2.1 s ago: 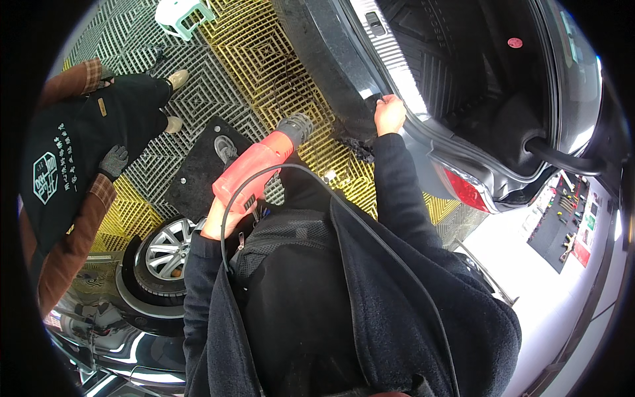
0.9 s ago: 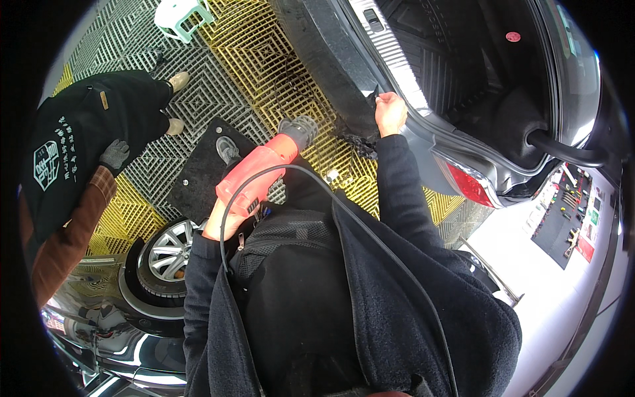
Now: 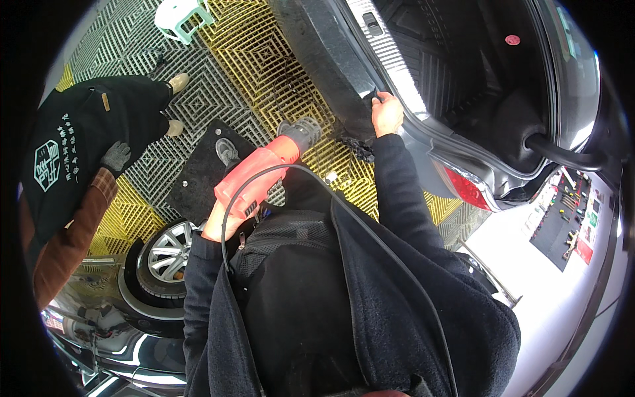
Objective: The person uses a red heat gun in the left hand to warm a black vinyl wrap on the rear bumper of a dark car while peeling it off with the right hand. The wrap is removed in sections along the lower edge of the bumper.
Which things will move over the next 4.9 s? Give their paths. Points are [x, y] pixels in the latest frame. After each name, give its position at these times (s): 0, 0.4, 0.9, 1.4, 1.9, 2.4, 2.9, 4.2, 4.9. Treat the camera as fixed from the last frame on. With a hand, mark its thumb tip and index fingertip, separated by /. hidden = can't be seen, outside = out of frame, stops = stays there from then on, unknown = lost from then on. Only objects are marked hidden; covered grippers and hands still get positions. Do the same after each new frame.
red heat gun: [258, 173] [256, 174] [257, 175] [256, 173] [248, 176] [245, 176] [238, 180] stops
left hand: [258, 207]/[259, 186] [258, 209]/[257, 186] [257, 208]/[258, 187] [255, 207]/[257, 188] [242, 206]/[246, 186] [238, 203]/[244, 187] [225, 210]/[231, 194] [230, 199]/[237, 184] [234, 212]/[235, 192]
right hand: [375, 100]/[381, 94] [378, 98]/[380, 95] [377, 99]/[379, 96] [375, 101]/[378, 97] [375, 93]/[379, 92] [379, 89]/[379, 89] [378, 92]/[378, 93] [375, 112]/[386, 106] [378, 114]/[384, 110]

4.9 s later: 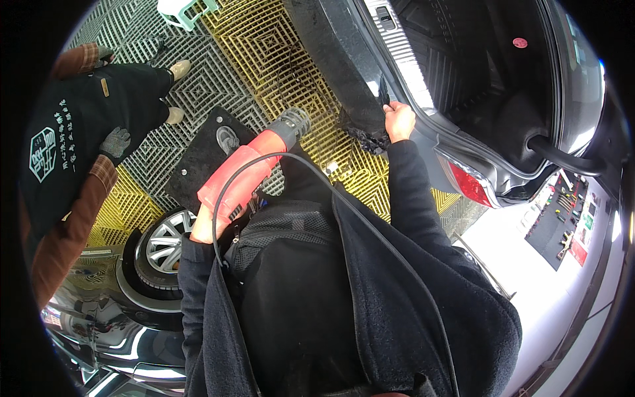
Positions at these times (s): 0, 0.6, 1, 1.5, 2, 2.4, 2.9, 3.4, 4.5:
red heat gun: [245, 167] [245, 166] [247, 161] [245, 163] [241, 164] [239, 161] [247, 149] [253, 129] [269, 129]
black vinyl wrap: [371, 117] [371, 118] [371, 118] [370, 117] [372, 117] [373, 115] [375, 119] [385, 127] [385, 119]
left hand: [240, 202]/[241, 181] [238, 198]/[242, 176] [242, 192]/[246, 173] [236, 194]/[241, 178] [230, 199]/[235, 181] [229, 189]/[236, 173] [227, 174]/[238, 156] [243, 148]/[253, 141] [254, 149]/[260, 145]
right hand: [385, 106]/[390, 103] [385, 107]/[391, 104] [383, 114]/[396, 101] [388, 118]/[392, 115] [388, 117]/[393, 115] [386, 119]/[392, 116] [385, 127]/[393, 131] [390, 131]/[396, 134] [401, 121]/[409, 119]

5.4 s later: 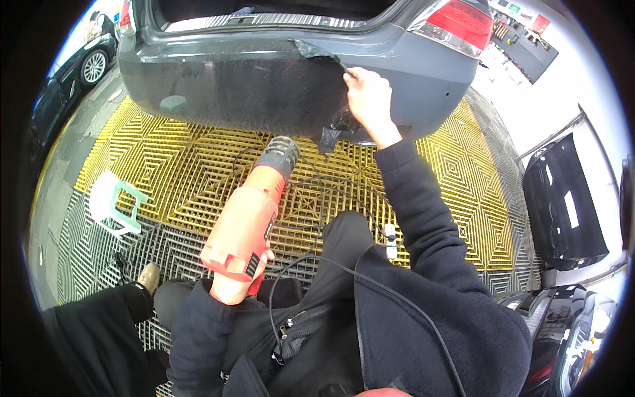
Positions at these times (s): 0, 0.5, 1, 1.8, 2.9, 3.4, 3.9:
red heat gun: [252, 208] [245, 206] [247, 201] [254, 199] [249, 207] [241, 224] [239, 219]
left hand: [264, 256]/[266, 244] [258, 255]/[261, 240] [258, 249]/[261, 237] [265, 243]/[267, 228] [262, 251]/[263, 240] [255, 267]/[256, 254] [253, 263]/[254, 249]
right hand: [346, 75]/[349, 72] [339, 79]/[342, 74] [344, 63]/[349, 68] [348, 99]/[363, 87] [343, 64]/[347, 59] [346, 64]/[350, 57] [330, 57]/[350, 48]

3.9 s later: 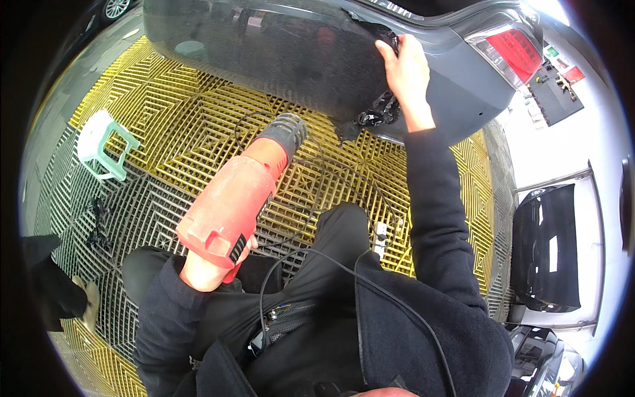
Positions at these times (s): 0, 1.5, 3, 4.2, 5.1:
red heat gun: [241, 191] [243, 203] [262, 180] [255, 183] [256, 178]
left hand: [247, 243]/[252, 228] [244, 247]/[247, 234] [256, 222]/[258, 219] [254, 232]/[256, 216] [257, 222]/[259, 205]
right hand: [379, 42]/[401, 39] [371, 32]/[393, 49] [388, 58]/[407, 65] [388, 67]/[404, 76] [390, 83]/[403, 90]

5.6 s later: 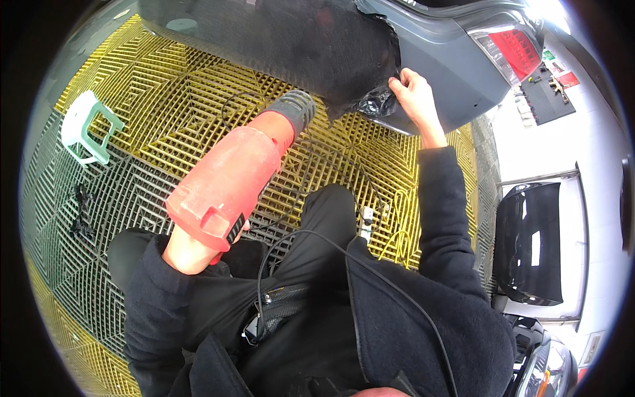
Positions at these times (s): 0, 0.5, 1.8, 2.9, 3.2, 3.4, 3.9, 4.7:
red heat gun: [239, 171] [222, 163] [201, 183] [219, 171] [213, 175] [204, 177] [197, 184] [204, 171]
black vinyl wrap: [382, 67] [375, 70] [373, 71] [361, 70] [359, 67] [359, 68] [360, 65] [364, 65]
left hand: [236, 221]/[238, 202] [226, 218]/[231, 197] [214, 240]/[212, 215] [223, 226]/[226, 203] [216, 230]/[220, 213] [209, 233]/[212, 215] [204, 239]/[207, 221] [209, 227]/[211, 206]
right hand: [390, 82]/[403, 90] [379, 84]/[395, 84] [379, 84]/[384, 90] [369, 72]/[378, 79] [367, 76]/[372, 84] [367, 74]/[372, 83] [366, 73]/[370, 85] [373, 73]/[389, 70]

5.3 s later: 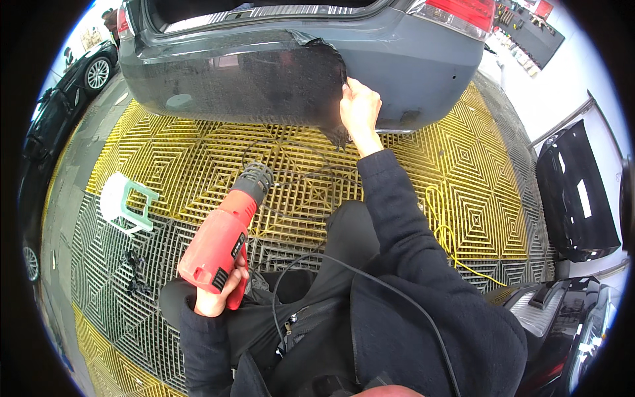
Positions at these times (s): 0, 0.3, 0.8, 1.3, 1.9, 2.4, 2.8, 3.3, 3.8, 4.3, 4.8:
red heat gun: [224, 229] [222, 232] [224, 227] [226, 222] [220, 236] [231, 225] [238, 217] [224, 230] [224, 220] [232, 221] [222, 233]
left hand: [240, 273]/[237, 254] [238, 275]/[236, 257] [238, 268]/[238, 252] [242, 262]/[239, 246] [238, 277]/[236, 263] [249, 268]/[245, 249] [255, 256]/[252, 242] [241, 271]/[240, 258] [239, 264]/[236, 246] [246, 264]/[244, 243] [236, 273]/[234, 252]
right hand: [347, 86]/[347, 77] [343, 88]/[344, 79] [339, 89]/[340, 81] [341, 76]/[346, 61] [343, 76]/[348, 66] [345, 81]/[347, 69] [350, 100]/[352, 87] [348, 101]/[349, 89] [350, 107]/[355, 92] [351, 125]/[352, 112] [339, 130]/[342, 116]

